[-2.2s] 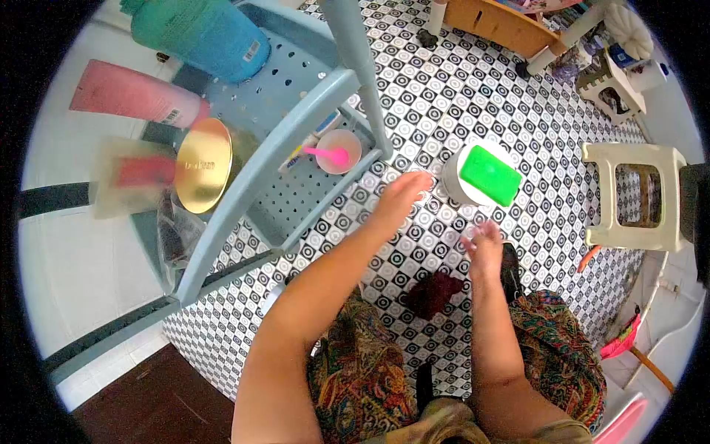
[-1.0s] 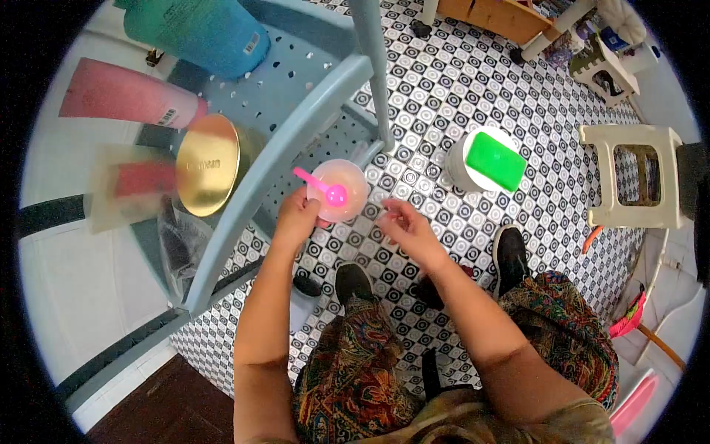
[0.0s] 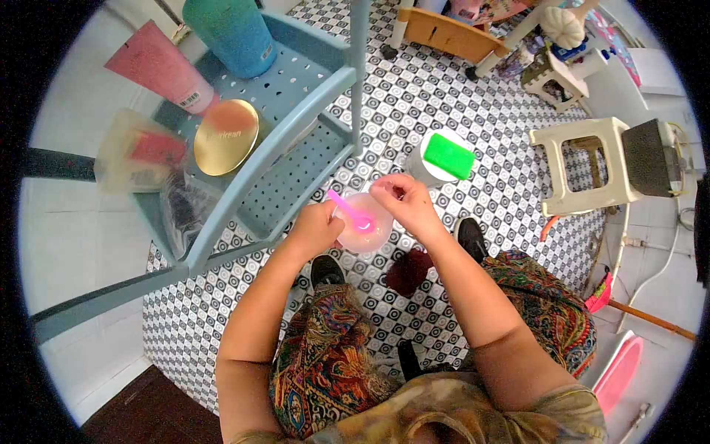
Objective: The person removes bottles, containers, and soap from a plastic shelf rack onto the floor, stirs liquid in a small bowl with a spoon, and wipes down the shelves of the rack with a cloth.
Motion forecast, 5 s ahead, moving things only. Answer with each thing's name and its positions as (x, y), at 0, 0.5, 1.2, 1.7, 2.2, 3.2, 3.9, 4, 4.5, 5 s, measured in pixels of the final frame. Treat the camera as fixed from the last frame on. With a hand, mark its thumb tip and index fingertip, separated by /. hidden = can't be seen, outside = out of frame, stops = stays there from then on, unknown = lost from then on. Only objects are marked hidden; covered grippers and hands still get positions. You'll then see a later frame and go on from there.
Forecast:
small white bowl: (362, 222) (411, 241) (461, 253) (526, 245) (563, 244) (629, 272) (585, 441) outside outside outside
nested pink and clear scoops: (356, 216) (411, 223) (559, 323) (648, 342) (657, 283) (655, 365) outside outside hidden hidden
left hand: (338, 220)/(347, 214) (382, 226)/(390, 224) (424, 239)/(428, 216) (491, 243)/(496, 229) (544, 238)/(545, 228) (626, 271)/(620, 266) (584, 421)/(580, 417) (580, 427)/(576, 423) (593, 415)/(590, 407) (599, 405)/(592, 405)
right hand: (376, 191)/(373, 190) (399, 195)/(393, 190) (533, 312)/(537, 302) (593, 338)/(608, 338) (620, 294)/(629, 282) (671, 346)/(669, 338) outside outside outside outside

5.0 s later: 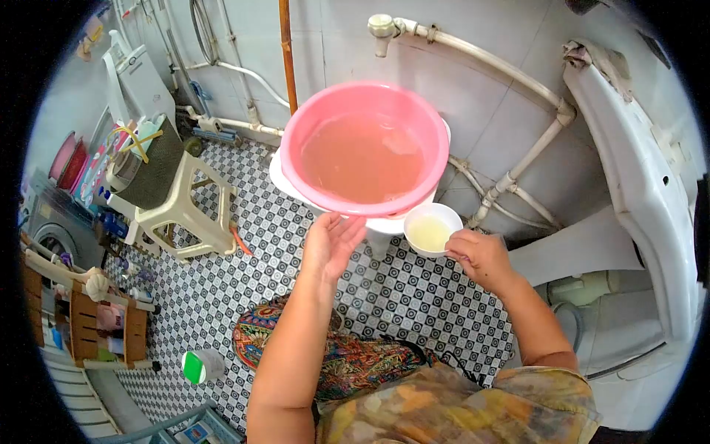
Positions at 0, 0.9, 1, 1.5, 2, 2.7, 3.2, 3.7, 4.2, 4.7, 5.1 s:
small white bowl: (433, 230) (406, 210) (406, 206) (399, 238) (250, 270) (195, 351) (232, 360) stops
nested pink and clear scoops: hidden (462, 187) (460, 181) (446, 230) hidden hidden hidden (234, 349) (238, 353) stops
left hand: (336, 211)/(349, 211) (336, 215)/(357, 210) (335, 216)/(356, 211) (332, 223)/(348, 221) (207, 299)/(215, 284) outside outside outside outside outside (226, 443)/outside
right hand: (453, 255)/(451, 248) (415, 195)/(415, 190) (412, 189)/(414, 187) (422, 246)/(421, 238) (296, 283)/(279, 286) (195, 353)/(195, 349) (240, 361)/(238, 363) (213, 342)/(212, 343) (220, 344)/(220, 337) (214, 330)/(214, 324) (214, 357)/(213, 356)

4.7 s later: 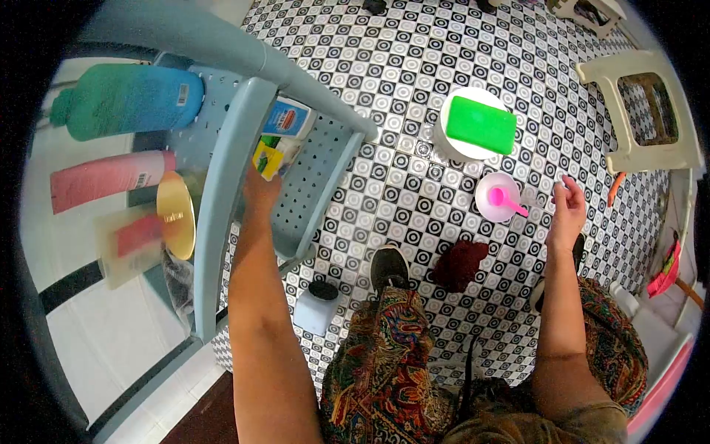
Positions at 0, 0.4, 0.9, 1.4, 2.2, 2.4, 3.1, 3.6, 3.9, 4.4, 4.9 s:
yellow, green and white toiletry pack: (271, 158) (276, 156) (295, 161) (275, 156) (393, 217) (427, 214) (420, 217) (419, 218) (413, 221) (432, 226) (446, 233)
white bottle with blue cap: (288, 119) (288, 119) (288, 119) (288, 119) (288, 119) (288, 119) (286, 121) (279, 174) (285, 205) (374, 221) (426, 190)
left hand: (274, 171)/(255, 152) (290, 175)/(263, 154) (310, 183)/(270, 155) (285, 171)/(262, 165) (392, 240)/(381, 209) (419, 234)/(415, 199) (267, 124)/(248, 117) (279, 184)/(232, 182) (301, 230)/(247, 212) (388, 253)/(347, 204) (424, 216)/(399, 161)
right hand: (562, 186)/(566, 178) (525, 190)/(523, 183) (494, 209)/(490, 205) (483, 208)/(480, 203) (445, 242)/(441, 233) (451, 232)/(450, 206) (453, 239)/(450, 208) (448, 235)/(436, 206) (430, 224)/(414, 201) (447, 242)/(440, 210) (460, 243)/(452, 223)

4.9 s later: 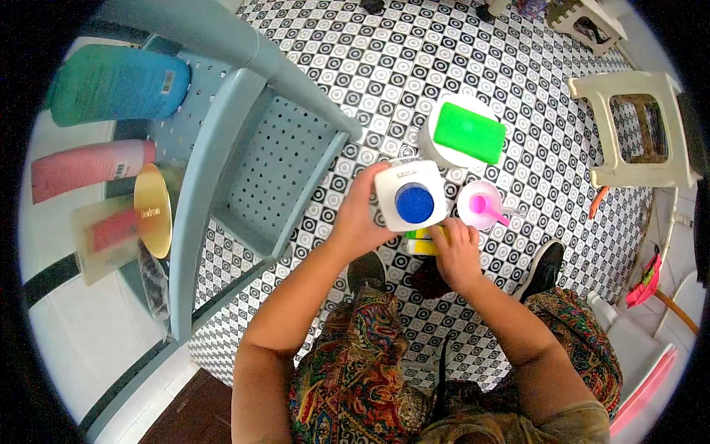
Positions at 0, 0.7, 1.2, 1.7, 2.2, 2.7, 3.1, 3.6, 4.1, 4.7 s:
white bottle with blue cap: (409, 195) (417, 180) stops
dark red cloth: (430, 279) (414, 293) (325, 227) (253, 208) (270, 183) (307, 143) (268, 168) (280, 153) (277, 156) (246, 198)
left hand: (406, 222)/(385, 165) (355, 238)/(348, 212) (294, 233)/(315, 219) (239, 204)/(228, 201) (287, 194)/(263, 177) (316, 133)/(307, 116) (275, 170)/(259, 158) (287, 161)/(276, 146) (285, 168)/(272, 147) (244, 210)/(234, 202)
right hand: (441, 249)/(434, 228) (434, 301)/(421, 281) (346, 222)/(340, 208) (349, 259)/(341, 252) (561, 276)/(551, 270) (625, 283)/(620, 277) (624, 286)/(623, 271) (608, 286)/(604, 266) (605, 292)/(601, 275) (600, 293)/(596, 273)

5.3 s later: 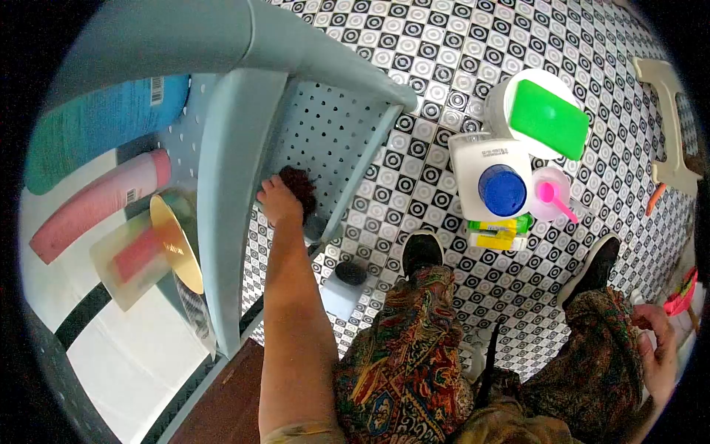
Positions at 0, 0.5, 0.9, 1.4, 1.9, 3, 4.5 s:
dark red cloth: (295, 191) (280, 186) (318, 197) (313, 177) (284, 184) (297, 167) (297, 167)
left hand: (289, 196)/(274, 182) (297, 190)/(268, 183) (325, 211)/(310, 200) (312, 181)/(308, 171) (263, 175)/(276, 157) (339, 159)/(329, 160) (336, 166)/(334, 162)
right hand: (642, 338)/(643, 313) (639, 342)/(640, 319) (639, 341)/(638, 322) (636, 345)/(635, 328) (638, 350)/(638, 319) (633, 351)/(630, 325) (630, 352)/(625, 328)

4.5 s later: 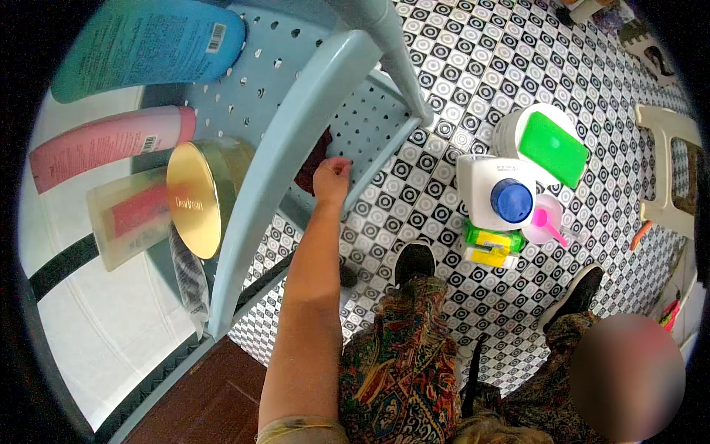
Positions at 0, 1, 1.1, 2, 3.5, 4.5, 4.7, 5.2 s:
left hand: (345, 167)/(344, 163) (340, 167)/(339, 159) (334, 167)/(332, 159) (351, 160)/(341, 158) (316, 167)/(310, 144) (349, 168)/(346, 163) (341, 159)/(335, 157) (437, 238)/(439, 229)

